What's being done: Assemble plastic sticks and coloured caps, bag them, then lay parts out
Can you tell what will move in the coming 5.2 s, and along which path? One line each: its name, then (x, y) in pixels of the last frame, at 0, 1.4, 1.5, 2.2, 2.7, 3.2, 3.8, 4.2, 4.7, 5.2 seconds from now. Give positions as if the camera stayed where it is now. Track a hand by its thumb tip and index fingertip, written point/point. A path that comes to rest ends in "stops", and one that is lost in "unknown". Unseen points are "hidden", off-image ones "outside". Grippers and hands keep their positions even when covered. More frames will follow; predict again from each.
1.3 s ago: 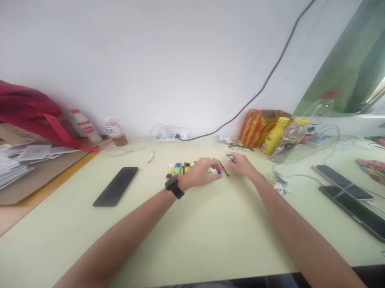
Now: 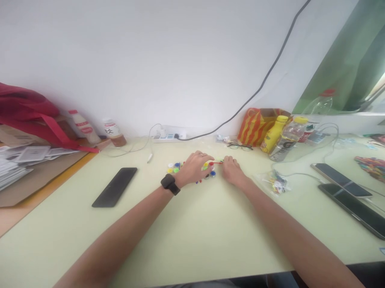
bunch of coloured plastic sticks: (219, 162) (240, 157) (241, 160) (232, 149) (224, 159) (224, 162) (240, 157) (244, 157) (238, 156) (232, 162)
left hand: (213, 167)/(216, 162) (214, 165)/(214, 167) (214, 165)/(214, 167) (220, 160)/(221, 145) (219, 157)/(220, 159) (221, 159)/(218, 165) (219, 163)/(216, 167) (219, 168)/(216, 172) stops
right hand: (229, 169)/(224, 165) (239, 141)/(241, 155) (246, 140)/(244, 154) (227, 145)/(233, 159) (216, 157)/(220, 165) (223, 143)/(221, 157) (256, 133)/(247, 152) (261, 134)/(251, 151) (226, 159)/(235, 161) (229, 168)/(229, 169)

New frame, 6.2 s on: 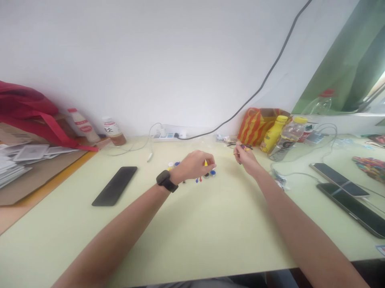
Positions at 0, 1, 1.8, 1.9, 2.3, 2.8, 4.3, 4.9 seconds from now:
bunch of coloured plastic sticks: (241, 151) (233, 153) (224, 169) (224, 170) (224, 171) (222, 168) (229, 166) (229, 174)
left hand: (216, 166)/(213, 170) (214, 164)/(211, 169) (208, 161)/(206, 164) (210, 163)/(208, 165) (232, 201)/(227, 201) (239, 203)/(239, 185) (241, 202)/(234, 187) (241, 202)/(234, 188)
right hand: (234, 143)/(236, 153) (222, 147)/(231, 158) (221, 155)/(222, 159) (220, 158)/(222, 161) (220, 167)/(221, 164) (223, 167)/(221, 160) (229, 156)/(228, 155) (230, 161)/(233, 161)

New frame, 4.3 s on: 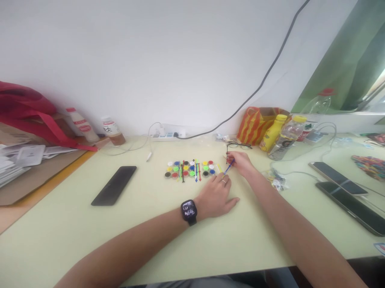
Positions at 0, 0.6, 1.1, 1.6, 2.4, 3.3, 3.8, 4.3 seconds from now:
bunch of coloured plastic sticks: (228, 166) (228, 173) (228, 173) (223, 168) (223, 165) (214, 175) stops
left hand: (240, 202)/(233, 186) (240, 201)/(233, 187) (240, 202)/(234, 189) (240, 201)/(236, 187) (237, 196)/(233, 178) (202, 165)/(201, 157) (207, 173)/(208, 163) (204, 166)/(204, 159)
right hand: (228, 156)/(227, 155) (229, 160)/(232, 160) (228, 174)/(228, 169) (223, 169)/(223, 169) (226, 166)/(227, 171) (214, 169)/(211, 169) (221, 163)/(219, 162) unknown

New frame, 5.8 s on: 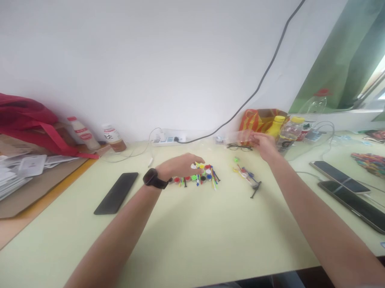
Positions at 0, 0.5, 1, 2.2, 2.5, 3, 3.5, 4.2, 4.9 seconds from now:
green plastic stick: (237, 162) (231, 156) (225, 150) (225, 164) (229, 168) hidden hidden hidden (231, 170)
green cap: (236, 160) (230, 156) (224, 151) (223, 165) (219, 166) hidden hidden hidden hidden
yellow plastic stick: (238, 171) (238, 171) (238, 171) hidden hidden (232, 155) (230, 150) (233, 168) (233, 170)
yellow cap: (235, 170) (235, 170) (235, 170) hidden hidden (232, 156) (228, 153) (226, 167) (224, 165)
left hand: (205, 172)/(206, 165) (206, 172)/(206, 165) (220, 152)/(220, 148) (222, 170)/(220, 170) (220, 170)/(221, 169) (229, 161)/(229, 155) (231, 156)/(231, 152) (227, 173)/(227, 173) (225, 173)/(226, 167)
right hand: (251, 138)/(249, 136) (236, 160)/(235, 159) (226, 150)/(228, 150) (229, 168)/(226, 164) (235, 168)/(237, 167) (232, 152)/(233, 153) (229, 155)/(229, 154) (233, 161)/(235, 160) (243, 159)/(239, 156)

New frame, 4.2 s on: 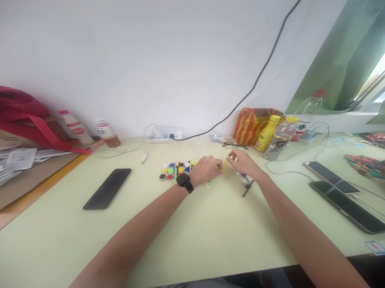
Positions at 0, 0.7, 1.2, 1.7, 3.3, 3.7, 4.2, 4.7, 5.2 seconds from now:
white plastic stick: hidden (235, 166) (225, 151) (220, 155) (230, 165) (230, 165) hidden hidden hidden
white cap: hidden (237, 165) (223, 152) (217, 153) hidden hidden (213, 167) stops
red plastic stick: (237, 169) (237, 169) hidden hidden (238, 165) (234, 161) (224, 156) (226, 157) (232, 155)
red cap: hidden hidden hidden hidden (236, 163) (236, 160) (224, 150) (224, 156) (222, 166)
left hand: (220, 172)/(220, 171) (218, 171)/(220, 165) (225, 153)/(225, 151) (226, 159)/(225, 157) (219, 173)/(219, 164) (216, 170)/(217, 165) (225, 152)/(225, 150) (225, 161)/(226, 157) (225, 170)/(222, 170)
right hand: (228, 160)/(229, 159) (238, 158)/(233, 154) (223, 153)/(225, 153) (223, 157)/(225, 159) (234, 158)/(238, 165) (239, 162)/(235, 161) (225, 148)/(225, 150) (225, 158)/(224, 157) (230, 158)/(226, 154)

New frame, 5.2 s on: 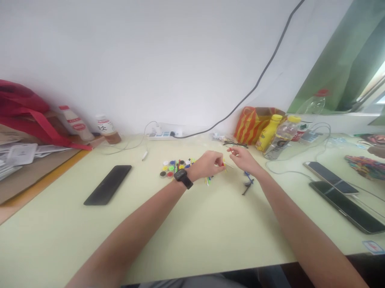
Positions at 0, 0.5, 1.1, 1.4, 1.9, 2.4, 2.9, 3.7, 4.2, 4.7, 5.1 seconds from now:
red plastic stick: (232, 154) (233, 166) stops
blue plastic stick: (248, 176) (248, 176) (245, 169) (233, 155) (225, 155) (224, 159) (228, 155) (240, 167) stops
blue cap: (247, 174) (247, 174) (244, 165) (233, 154) (226, 150) (223, 155) (223, 158) (218, 167) (215, 172) (215, 172) hidden
black plastic stick: (248, 187) (248, 187) (248, 187) (248, 187) (248, 187) (248, 187) (248, 187) (247, 188) (230, 152) (226, 158) (236, 148)
black cap: (247, 185) (247, 185) (247, 185) (247, 185) (247, 185) (247, 185) (247, 185) (248, 182) (229, 151) (225, 155) (228, 164)
left hand: (225, 168)/(222, 168) (218, 168)/(221, 167) (212, 166)/(215, 162) (222, 159)/(223, 155) (228, 152)/(225, 148) (227, 159)/(226, 156) (229, 163)/(226, 162) (220, 171)/(222, 167) (230, 156)/(229, 148) (226, 160)/(229, 157) (227, 170)/(225, 170)
right hand: (230, 156)/(227, 153) (244, 169)/(244, 165) (247, 165)/(242, 163) (234, 153)/(231, 153) (226, 149)/(224, 151) (224, 160)/(223, 157) (226, 160)/(224, 159) (249, 187)/(246, 184) (228, 149)/(229, 151) (227, 159)/(227, 158) (236, 156)/(233, 153)

